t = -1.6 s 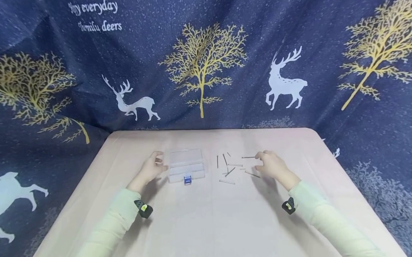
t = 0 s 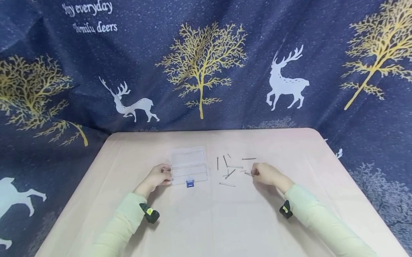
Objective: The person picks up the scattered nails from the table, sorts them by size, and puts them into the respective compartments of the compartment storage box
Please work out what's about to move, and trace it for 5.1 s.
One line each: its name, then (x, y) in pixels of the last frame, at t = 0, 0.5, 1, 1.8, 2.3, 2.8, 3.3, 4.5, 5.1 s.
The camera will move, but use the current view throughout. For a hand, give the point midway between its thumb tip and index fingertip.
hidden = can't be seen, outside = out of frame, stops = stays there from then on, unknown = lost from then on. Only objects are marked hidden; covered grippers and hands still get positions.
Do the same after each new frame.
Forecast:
long metal nail: (250, 174) (249, 171) (248, 169) (227, 166) (212, 163) (200, 165) (198, 166) stops
right hand: (253, 177) (254, 172) (252, 169) (233, 164) (217, 161) (204, 162) (201, 164) (219, 162) (226, 178)

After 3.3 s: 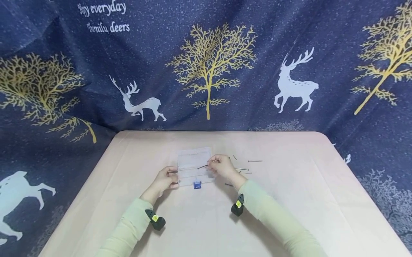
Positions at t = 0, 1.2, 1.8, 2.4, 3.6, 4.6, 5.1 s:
right hand: (207, 164) (225, 163) (232, 179) (236, 187) (236, 192) (238, 184) (233, 175)

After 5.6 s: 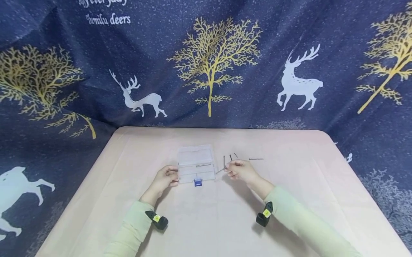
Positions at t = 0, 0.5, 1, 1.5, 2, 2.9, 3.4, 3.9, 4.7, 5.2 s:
long metal nail: (221, 170) (213, 168) (204, 165) (203, 166) (207, 168) stops
right hand: (226, 167) (219, 166) (209, 163) (208, 162) (215, 160) (232, 164) stops

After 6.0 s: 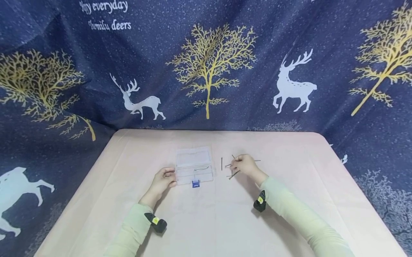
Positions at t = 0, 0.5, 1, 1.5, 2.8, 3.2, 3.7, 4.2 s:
long metal nail: (230, 165) (225, 165) (218, 166) (210, 166) (205, 169) stops
right hand: (232, 165) (226, 164) (220, 164) (212, 164) (208, 166) (217, 162) (233, 158) (241, 163)

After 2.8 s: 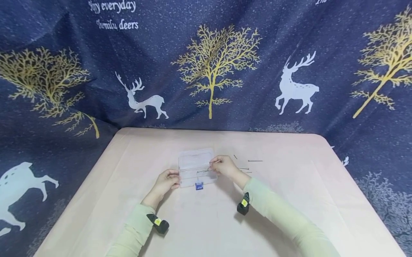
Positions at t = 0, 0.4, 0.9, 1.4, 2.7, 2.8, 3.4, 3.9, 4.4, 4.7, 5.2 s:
long metal nail: (243, 168) (243, 168) (243, 168) (243, 168) (241, 168) (241, 168) (240, 166) (239, 167) (233, 161) (228, 160) (217, 164)
right hand: (210, 165) (219, 162) (235, 157) (243, 163) (246, 167) (246, 168) (245, 164) (244, 163) (241, 157) (235, 157) (224, 161)

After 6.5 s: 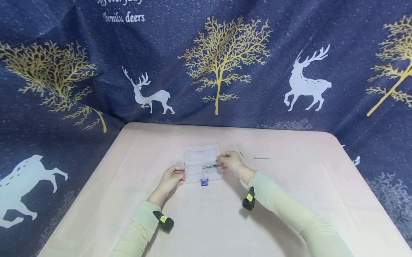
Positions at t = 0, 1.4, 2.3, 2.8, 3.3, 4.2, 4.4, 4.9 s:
right hand: (217, 159) (240, 167) (241, 171) stops

